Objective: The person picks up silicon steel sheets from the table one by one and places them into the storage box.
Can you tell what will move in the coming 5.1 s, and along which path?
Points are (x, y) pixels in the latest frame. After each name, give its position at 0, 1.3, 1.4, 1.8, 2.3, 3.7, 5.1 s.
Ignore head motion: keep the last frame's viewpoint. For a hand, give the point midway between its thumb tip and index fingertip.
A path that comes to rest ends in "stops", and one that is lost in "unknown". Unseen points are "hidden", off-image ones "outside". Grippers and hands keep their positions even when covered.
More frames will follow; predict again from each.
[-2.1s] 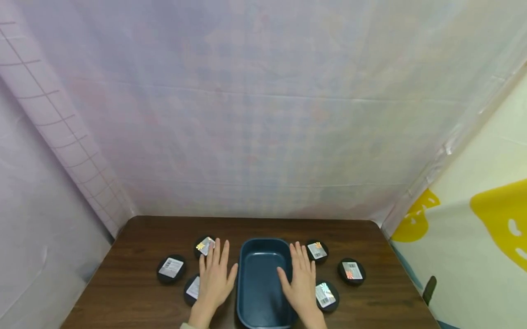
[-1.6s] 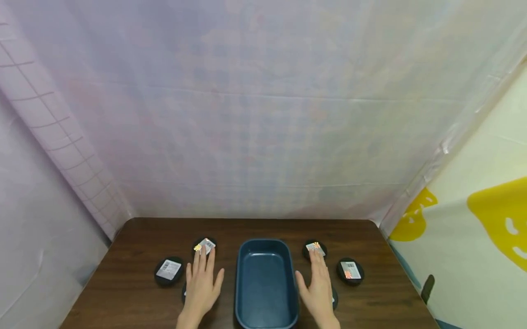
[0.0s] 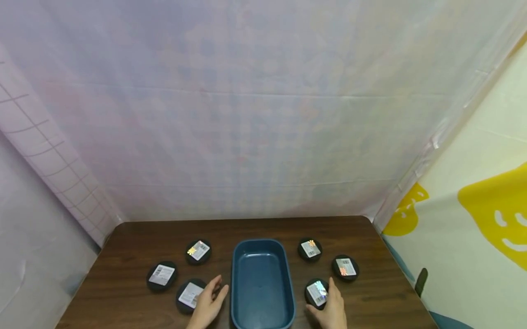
black round disc with label: (318, 293) (318, 293) (318, 293) (318, 292) (309, 280) (269, 276) (256, 305)
left hand: (223, 281) (232, 288) stops
right hand: (317, 291) (318, 294) (318, 294) (318, 292) (307, 279) (269, 275) (256, 303)

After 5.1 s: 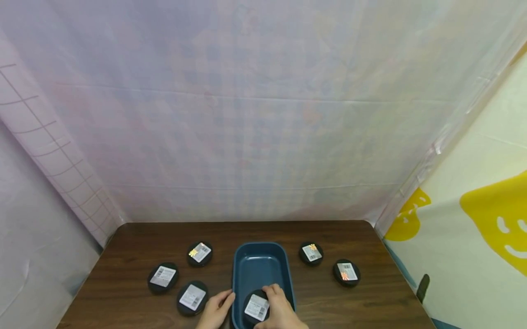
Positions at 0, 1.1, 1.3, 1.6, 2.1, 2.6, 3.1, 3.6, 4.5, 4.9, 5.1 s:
right hand: (256, 306) (256, 312) (257, 312) (258, 311) (257, 309) (263, 288) (279, 271) (293, 261) (315, 254) stops

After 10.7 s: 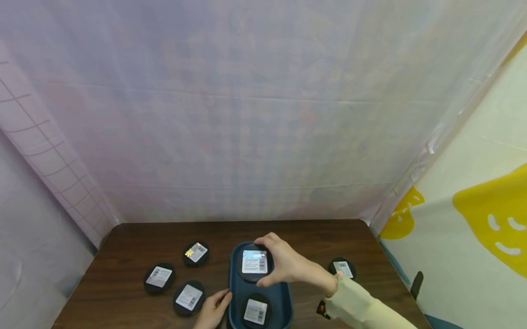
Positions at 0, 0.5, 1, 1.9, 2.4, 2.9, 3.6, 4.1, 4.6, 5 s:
black round disc with label: (254, 262) (252, 269) (251, 278) (253, 295) (252, 300) (253, 305) (254, 310) stops
right hand: (255, 261) (252, 268) (250, 277) (252, 294) (252, 299) (253, 305) (254, 309) (255, 311) (254, 307) (256, 284)

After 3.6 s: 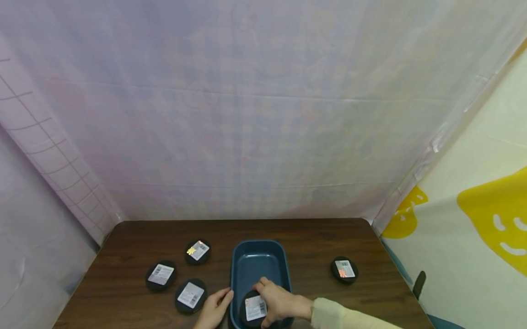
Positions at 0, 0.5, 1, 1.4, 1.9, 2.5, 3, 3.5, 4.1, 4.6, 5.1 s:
right hand: (256, 308) (256, 309) (256, 305) (258, 283) (269, 270) (287, 257) (301, 252) (313, 251) (329, 250) (342, 256) (346, 263)

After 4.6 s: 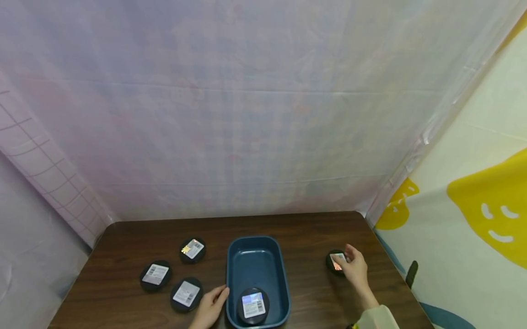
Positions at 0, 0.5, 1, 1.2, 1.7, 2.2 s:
right hand: (337, 250) (341, 256) stops

